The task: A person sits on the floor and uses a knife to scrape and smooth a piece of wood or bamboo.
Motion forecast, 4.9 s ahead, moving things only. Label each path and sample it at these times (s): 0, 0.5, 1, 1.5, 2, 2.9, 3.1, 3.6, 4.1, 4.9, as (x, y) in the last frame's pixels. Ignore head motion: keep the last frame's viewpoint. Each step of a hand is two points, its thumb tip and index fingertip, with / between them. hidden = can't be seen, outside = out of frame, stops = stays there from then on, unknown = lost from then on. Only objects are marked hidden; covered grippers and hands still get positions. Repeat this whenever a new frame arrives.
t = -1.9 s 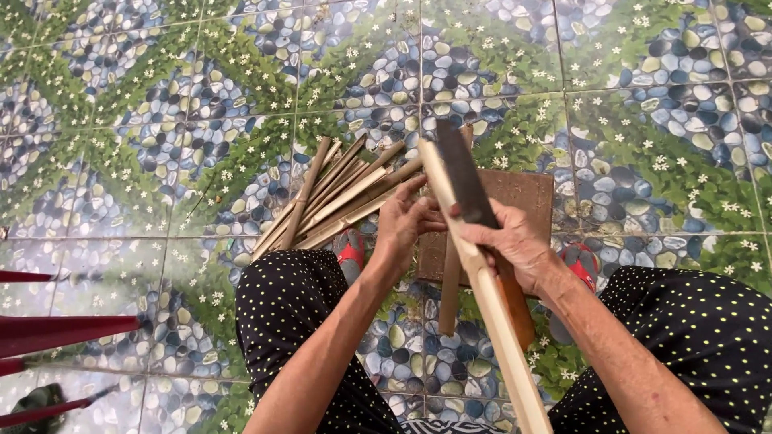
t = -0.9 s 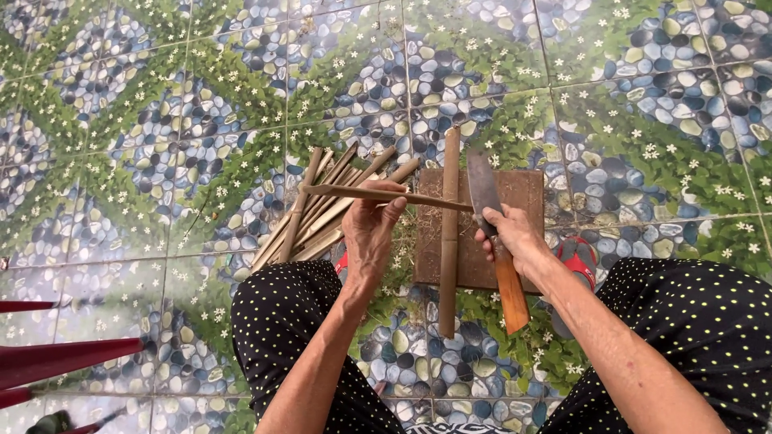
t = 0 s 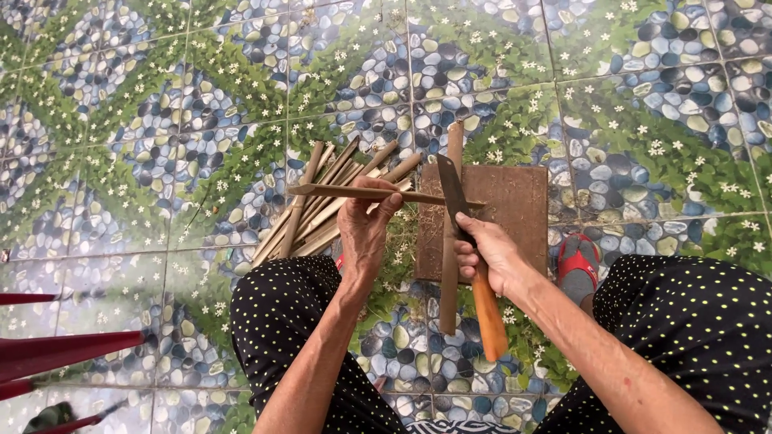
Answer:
knife with dark blade and orange wooden handle: (469, 251) (472, 248) (492, 250) (460, 257) (466, 255) (452, 258) (467, 252) (481, 251) (471, 254) (511, 257)
left hand: (401, 193)/(396, 192) (402, 195)/(397, 192) (404, 194)/(395, 195) (402, 190)/(392, 195) (402, 192)/(392, 195) (398, 191)/(387, 193) (392, 191)/(383, 197) (392, 189)/(386, 192) (382, 183)/(381, 178) (406, 202)/(409, 195)
right hand: (454, 215)/(463, 228) (454, 213)/(463, 226) (484, 219)/(480, 231) (439, 221)/(442, 240) (447, 221)/(451, 238) (434, 223)/(437, 245) (456, 217)/(454, 234) (472, 216)/(468, 233) (457, 226)/(455, 238) (502, 247)/(492, 223)

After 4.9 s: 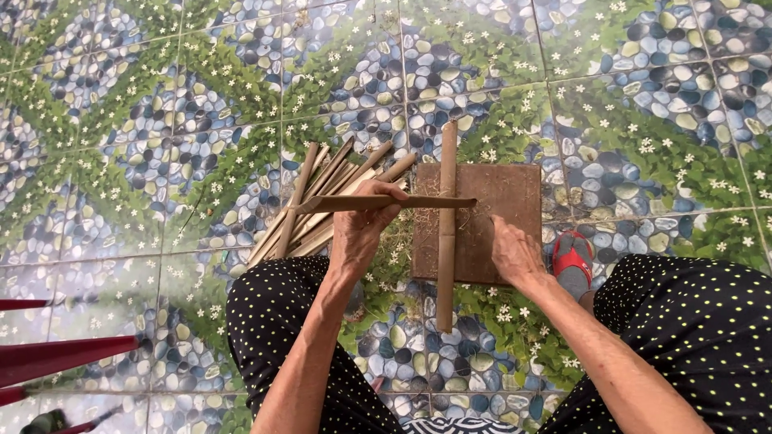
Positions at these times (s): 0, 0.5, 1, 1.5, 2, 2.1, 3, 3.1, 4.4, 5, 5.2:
knife with dark blade and orange wooden handle: (507, 256) (503, 244) (506, 241) (506, 251) (503, 252) (523, 253) (522, 236) (516, 239) (488, 247) (463, 248) (457, 242)
split bamboo strip: (386, 203) (382, 192) (384, 188) (359, 181) (350, 175) (348, 179) (368, 183) (366, 183) (392, 192) stops
left hand: (402, 201)/(405, 194) (388, 194)/(383, 179) (391, 183)/(378, 183) (363, 175)/(353, 176) (347, 169)/(337, 171) (350, 169)/(339, 170) (376, 177)/(364, 177) (373, 175)/(361, 176) (394, 184)/(383, 184) (390, 182)/(380, 185) (397, 183)/(388, 185)
right hand: (498, 246)/(487, 223) (492, 225)/(487, 220) (501, 220)/(496, 219) (497, 242)/(491, 249) (487, 251)/(491, 249) (509, 243)/(513, 242) (520, 215)/(518, 220) (505, 224)/(505, 231) (482, 215)/(479, 229) (455, 218)/(456, 234) (450, 215)/(452, 232)

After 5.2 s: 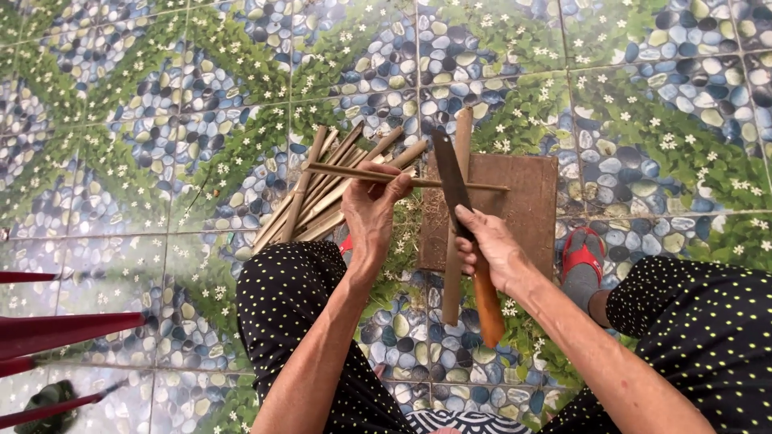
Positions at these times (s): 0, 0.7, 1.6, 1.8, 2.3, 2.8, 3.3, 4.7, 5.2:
knife with dark blade and orange wooden handle: (467, 235) (452, 234) (472, 235) (473, 236) (474, 231) (506, 207) (466, 233) (517, 229) (508, 227)
split bamboo strip: (404, 180) (410, 178) (419, 188) (421, 185) (412, 181) (396, 181) (445, 244) (408, 172) (400, 171)
left hand: (408, 171)/(398, 173) (408, 176)/(407, 175) (426, 187)/(423, 182) (425, 184)/(423, 180) (416, 177)/(413, 173) (369, 158)/(378, 163) (398, 162)/(401, 162) (404, 162)/(400, 149) (403, 166)/(399, 160)
right hand: (460, 206)/(461, 224) (445, 200)/(448, 219) (463, 200)/(465, 221) (463, 198)/(462, 220) (467, 202)/(463, 219) (478, 204)/(486, 208) (443, 247)/(448, 228) (518, 207)/(518, 209) (505, 197)/(502, 209)

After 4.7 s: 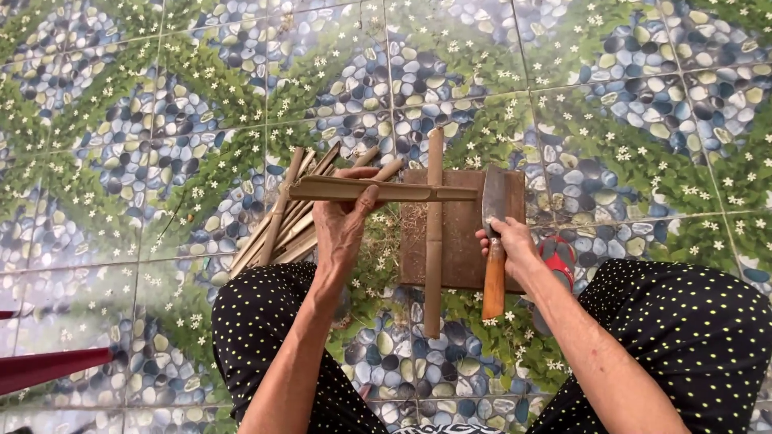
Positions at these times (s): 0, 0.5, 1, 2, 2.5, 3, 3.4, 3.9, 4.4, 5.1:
knife with dark blade and orange wooden handle: (493, 241) (485, 239) (473, 239) (492, 249) (461, 247) (469, 246) (476, 250) (505, 229) (498, 229) (552, 183)
split bamboo strip: (385, 192) (377, 191) (381, 193) (381, 200) (381, 201) (382, 202) (369, 200) (402, 220) (410, 212) (344, 180)
left hand: (381, 182)/(376, 170) (380, 186)/(376, 179) (382, 186)/(379, 178) (384, 191)/(376, 190) (386, 190)/(375, 190) (390, 194)/(379, 192) (385, 191)/(379, 185) (340, 169)/(338, 160) (370, 183)/(360, 162) (362, 175)/(351, 164)
right hand: (493, 220)/(493, 222) (480, 211)/(477, 222) (464, 211)/(463, 221) (487, 223)/(485, 230) (451, 218)/(449, 230) (459, 216)/(457, 231) (467, 226)/(464, 232) (484, 237)/(487, 234) (472, 246)/(468, 228) (528, 175)/(524, 177)

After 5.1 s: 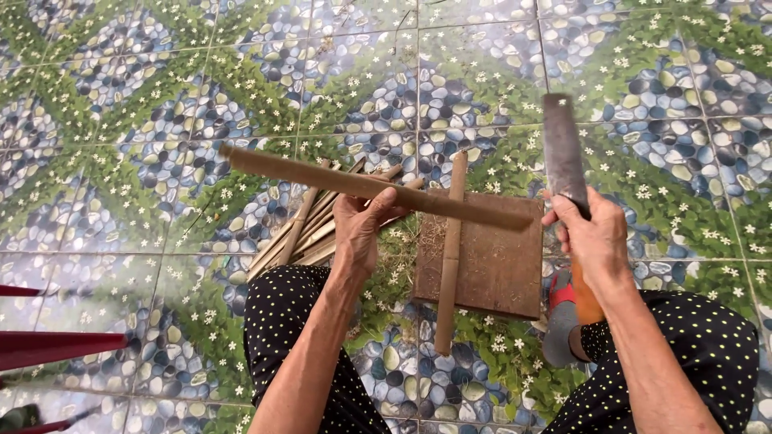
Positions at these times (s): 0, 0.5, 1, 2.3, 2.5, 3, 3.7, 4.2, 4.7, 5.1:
knife with dark blade and orange wooden handle: (574, 211) (525, 218) (513, 237) (507, 272) (506, 273) (512, 276) (503, 279) (481, 279) (500, 280) (487, 282)
split bamboo strip: (378, 190) (384, 194) (389, 198) (399, 221) (404, 220) (412, 238) stops
left hand: (396, 187)/(385, 177) (407, 189)/(403, 176) (407, 191)/(404, 181) (430, 224)/(430, 217) (426, 223)/(426, 214) (428, 239)/(428, 233) (428, 239)/(432, 228) stops
right hand: (552, 202)/(547, 204) (516, 205)/(506, 197) (503, 209)/(495, 210) (504, 248)/(502, 249) (502, 248)/(500, 251) (507, 250)/(504, 258) (494, 249)/(494, 255) (472, 248)/(472, 255) (495, 249)/(491, 259) (479, 251)/(475, 261)

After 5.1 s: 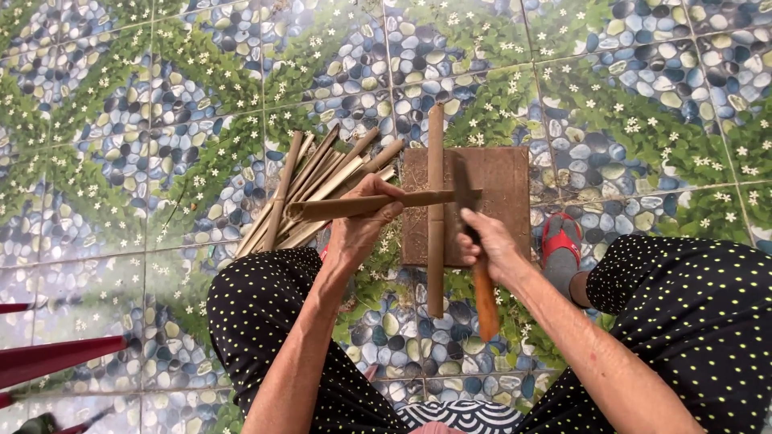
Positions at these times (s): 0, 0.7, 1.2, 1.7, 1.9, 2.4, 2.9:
knife with dark blade and orange wooden handle: (474, 241) (498, 244) (498, 250) (497, 255) (494, 260) (492, 279) (490, 262)
split bamboo strip: (385, 204) (397, 234) (397, 233) (398, 232) (400, 231) (404, 229) (405, 225)
left hand: (402, 203)/(405, 192) (418, 238)/(423, 237) (422, 237)/(423, 236) (424, 233)/(427, 233) stops
right hand: (463, 210)/(460, 221) (485, 212)/(483, 224) (484, 217)/(486, 230) (481, 222)/(484, 236) (478, 226)/(481, 241) (472, 240)/(471, 255) (470, 227)/(473, 244)

